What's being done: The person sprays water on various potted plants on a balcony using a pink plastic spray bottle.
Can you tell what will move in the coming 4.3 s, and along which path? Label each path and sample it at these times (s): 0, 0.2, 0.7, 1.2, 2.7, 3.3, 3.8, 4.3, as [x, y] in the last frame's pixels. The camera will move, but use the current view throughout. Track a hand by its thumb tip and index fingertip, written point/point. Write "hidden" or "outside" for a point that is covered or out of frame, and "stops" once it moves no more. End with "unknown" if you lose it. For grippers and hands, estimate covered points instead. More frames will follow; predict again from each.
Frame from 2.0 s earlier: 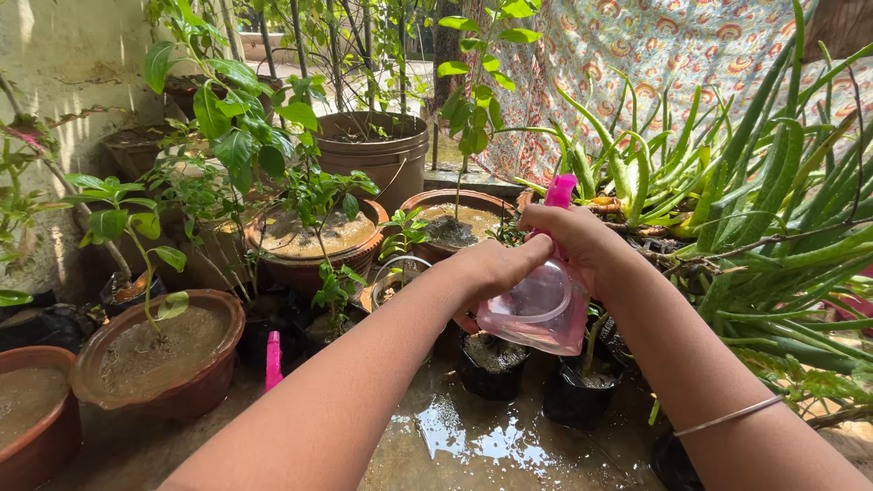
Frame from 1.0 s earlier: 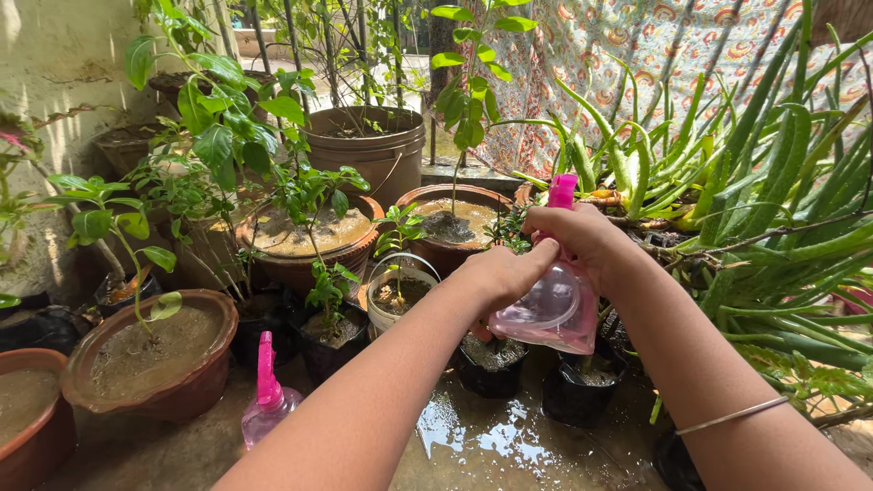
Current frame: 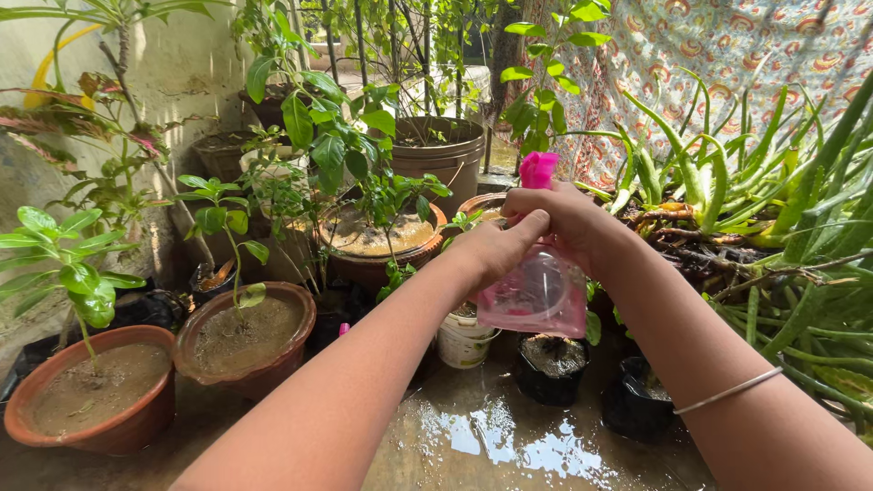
pink spray bottle: [535, 265] [529, 268] [504, 257] [447, 247] [470, 266] [428, 223] [379, 163] [317, 163]
left hand: [547, 217]/[526, 248] [544, 217]/[533, 229] [514, 207]/[498, 234] [457, 200]/[443, 223] [476, 218]/[469, 238] [431, 186]/[450, 208] [365, 113]/[405, 144] [301, 110]/[342, 136]
right hand: [510, 208]/[511, 212] [501, 218]/[499, 219] [472, 204]/[470, 202] [422, 184]/[415, 184] [431, 221]/[427, 226] [403, 165]/[402, 163] [352, 95]/[360, 92] [290, 93]/[300, 89]

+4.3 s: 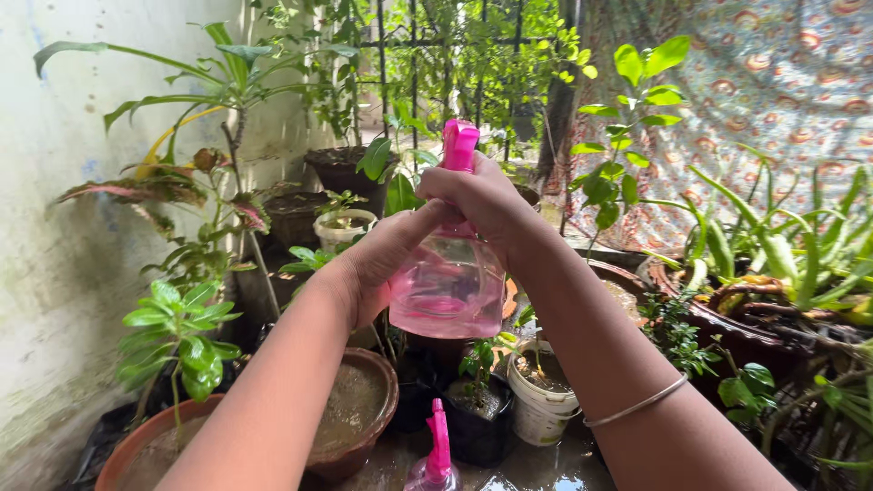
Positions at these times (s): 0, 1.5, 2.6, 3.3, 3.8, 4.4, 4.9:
pink spray bottle: [450, 252] [401, 292] [528, 239] [517, 232] [443, 240] [369, 230] [321, 242]
left hand: [459, 209]/[472, 226] [376, 231]/[415, 287] [491, 189]/[507, 226] [487, 168]/[509, 222] [414, 182]/[432, 216] [330, 172]/[365, 213] [279, 179]/[313, 230]
right hand: [425, 185]/[431, 181] [373, 224]/[377, 208] [504, 173]/[502, 173] [492, 163]/[493, 155] [415, 165]/[420, 158] [328, 159]/[336, 152] [277, 171]/[285, 166]

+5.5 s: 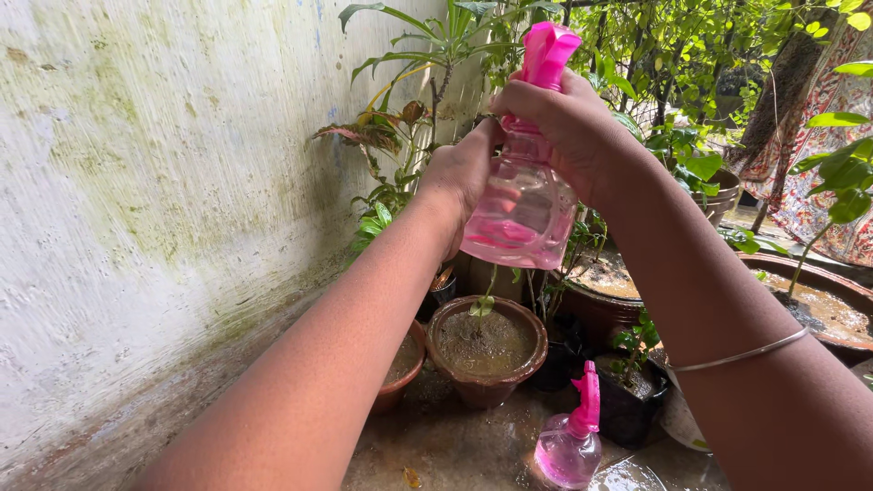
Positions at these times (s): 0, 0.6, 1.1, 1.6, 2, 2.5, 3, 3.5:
pink spray bottle: [524, 172] [467, 194] [421, 218] [430, 234] [427, 239] [490, 220] [624, 202] [692, 206]
left hand: [498, 117]/[514, 162] [441, 133]/[461, 179] [394, 163]/[415, 205] [402, 179]/[415, 226] [400, 179]/[414, 228] [464, 160]/[478, 207] [606, 137]/[615, 179] [677, 138]/[665, 184]
right hand: [501, 99]/[507, 91] [438, 125]/[447, 115] [397, 149]/[411, 137] [399, 170]/[404, 158] [392, 175]/[395, 158] [458, 157]/[464, 142] [599, 128]/[607, 111] [672, 130]/[674, 116]

